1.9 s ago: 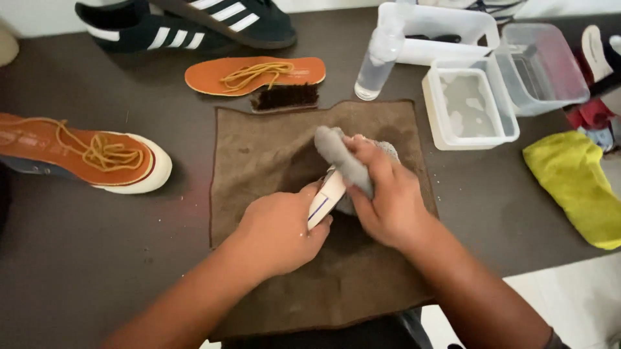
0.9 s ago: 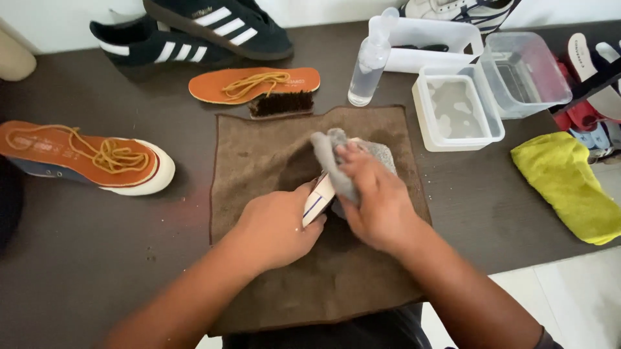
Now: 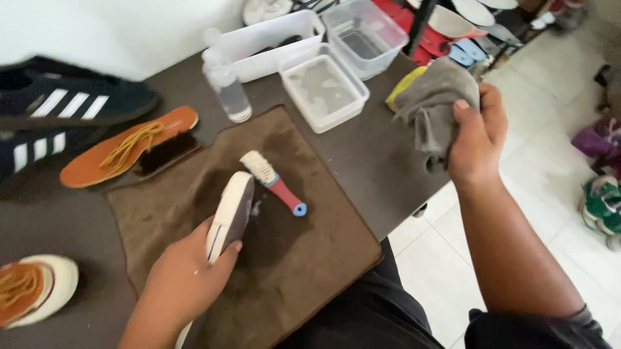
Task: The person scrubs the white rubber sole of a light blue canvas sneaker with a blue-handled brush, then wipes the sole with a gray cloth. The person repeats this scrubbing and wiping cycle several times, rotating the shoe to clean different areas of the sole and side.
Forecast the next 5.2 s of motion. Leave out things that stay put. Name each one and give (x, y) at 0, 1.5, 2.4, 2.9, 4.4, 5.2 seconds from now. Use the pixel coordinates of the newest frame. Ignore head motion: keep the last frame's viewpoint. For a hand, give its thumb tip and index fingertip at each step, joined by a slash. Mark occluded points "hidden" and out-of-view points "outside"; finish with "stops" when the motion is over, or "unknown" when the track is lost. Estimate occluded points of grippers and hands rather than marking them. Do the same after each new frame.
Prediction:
light blue canvas sneaker with white sole: (227, 223) (200, 210) (205, 208) (222, 222) (198, 217) (221, 219)
gray cloth: (437, 107) (413, 129) stops
blue and red handled scrub brush: (272, 182) (268, 177) (279, 170) (283, 220) (270, 230) (293, 200)
left hand: (234, 246)/(231, 228) (189, 235)/(210, 199) (196, 228)/(211, 195) (261, 230)/(246, 200) (255, 230)/(257, 203) (259, 225)/(248, 204)
right hand: (461, 108)/(462, 98) (274, 204)/(292, 188) (287, 135)/(282, 159) (269, 189)/(286, 188) (260, 193)/(277, 195) (287, 168)/(302, 172)

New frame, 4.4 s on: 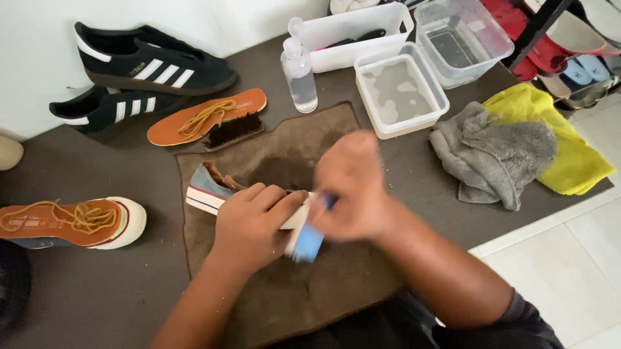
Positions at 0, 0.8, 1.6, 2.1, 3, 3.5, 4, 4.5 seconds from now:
light blue canvas sneaker with white sole: (247, 199) (267, 207) (258, 213) (236, 211) (248, 261) (269, 244) (274, 254) (270, 252)
blue and red handled scrub brush: (310, 233) (339, 206) (324, 246) (348, 190) (326, 228) (327, 250) (336, 215) (331, 267)
left hand: (296, 222)/(303, 198) (301, 221)/(295, 199) (290, 232)/(277, 207) (265, 231)/(245, 203) (283, 178)/(280, 224) (313, 176)/(295, 219) (322, 184)/(290, 228) (310, 187)/(295, 224)
right hand: (308, 195)/(325, 199) (340, 172)/(356, 179) (317, 204)/(326, 210) (338, 148)/(345, 162) (332, 182)/(351, 184) (321, 208)/(341, 207) (336, 158)/(356, 172) (330, 223)/(345, 220)

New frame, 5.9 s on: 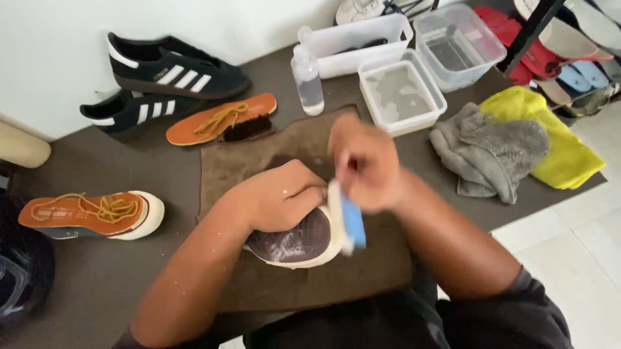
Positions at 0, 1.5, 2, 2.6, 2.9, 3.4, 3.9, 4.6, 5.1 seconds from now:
light blue canvas sneaker with white sole: (291, 240) (294, 246) (295, 237) (300, 222) (298, 223) (299, 223) (299, 224) stops
blue and red handled scrub brush: (347, 213) (344, 203) (339, 260) (335, 258) (339, 255) (358, 202) (351, 260) (359, 227) (356, 222)
left hand: (322, 193)/(296, 213) (321, 196)/(301, 214) (319, 186)/(307, 208) (316, 175)/(303, 188) (317, 176)/(301, 188) (317, 174)/(309, 194) (322, 177)/(310, 191) (323, 178)/(311, 200) (327, 182)/(316, 200)
right hand: (338, 173)/(348, 179) (333, 164)/(345, 169) (348, 242)/(357, 229) (345, 238)/(358, 229) (345, 230)/(357, 223) (363, 174)/(379, 176) (351, 231)/(361, 226) (364, 191)/(368, 194) (356, 192)/(364, 195)

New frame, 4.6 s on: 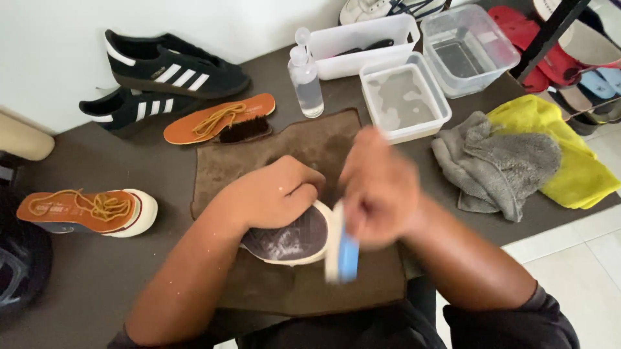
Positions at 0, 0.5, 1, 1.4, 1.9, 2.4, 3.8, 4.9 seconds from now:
blue and red handled scrub brush: (343, 244) (339, 238) (347, 211) (340, 255) (337, 240) (313, 284) (335, 239) (329, 223)
right hand: (350, 206)/(356, 209) (341, 207)/(351, 209) (336, 169)/(349, 178) (326, 206)/(339, 209) (343, 200)/(350, 203) (327, 242)/(342, 237) (342, 187)/(349, 197) (322, 172)/(339, 185)

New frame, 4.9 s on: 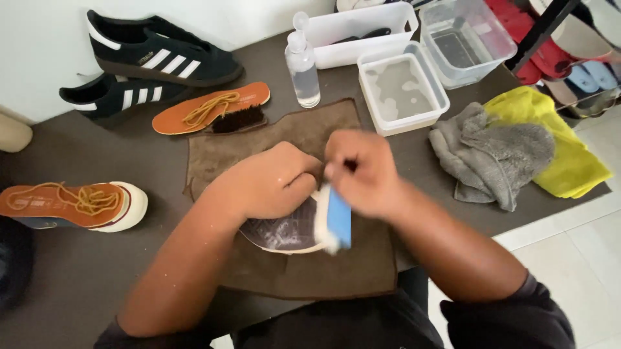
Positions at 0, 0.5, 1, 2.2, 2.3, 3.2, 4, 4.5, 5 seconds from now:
light blue canvas sneaker with white sole: (284, 227) (261, 218) (234, 211) (257, 222) (258, 223) hidden (220, 244) (233, 231) (220, 235)
gray cloth: (491, 154) (491, 154) (491, 154) (459, 150) (472, 150) (205, 245) (226, 230) (350, 161) (165, 273)
blue and red handled scrub brush: (336, 213) (344, 155) (317, 152) (331, 186) stops
left hand: (308, 179)/(292, 195) (268, 165)/(261, 190) (230, 155)/(227, 185) (251, 172)/(255, 193) (256, 173)/(259, 192) (258, 158)/(272, 169) (260, 175)/(246, 191) (239, 177)/(237, 199) (233, 158)/(254, 162)
right hand: (325, 163)/(342, 176) (352, 121)/(358, 146) (342, 170)/(341, 164) (453, 172)/(469, 147) (475, 148)/(493, 140) (257, 234)/(254, 203) (270, 224)/(283, 192) (331, 131)/(315, 101) (221, 251)/(211, 232)

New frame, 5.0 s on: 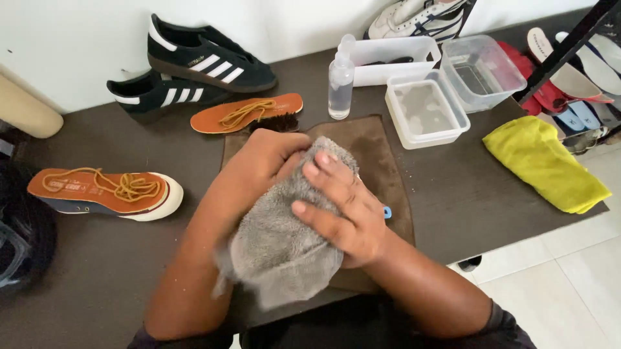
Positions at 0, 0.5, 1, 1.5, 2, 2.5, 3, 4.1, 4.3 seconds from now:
light blue canvas sneaker with white sole: (280, 224) (264, 228) (308, 215) (310, 210) (296, 194) (292, 196) (307, 199) (306, 229) (317, 229)
gray cloth: (286, 233) (329, 199) (487, 147) (485, 166) (502, 180) stops
blue and red handled scrub brush: (384, 210) (384, 210) (384, 210) (384, 210) (368, 184) (344, 177) (388, 142) (353, 199) (380, 162)
left hand: (293, 156)/(310, 162) (311, 158)/(307, 172) (313, 165)/(300, 183) (310, 160)/(301, 183) (280, 142)/(284, 169) (287, 137)/(289, 170) (306, 139)/(301, 174) (319, 175)/(308, 190) (321, 177)/(309, 195)
right hand: (302, 230)/(295, 212) (345, 194)/(347, 172) (521, 143)/(509, 152) (469, 201)/(493, 161) (373, 208)/(382, 184) (368, 192)/(366, 183) (399, 169)/(384, 160) (347, 182)/(368, 195) (367, 179)/(378, 190)

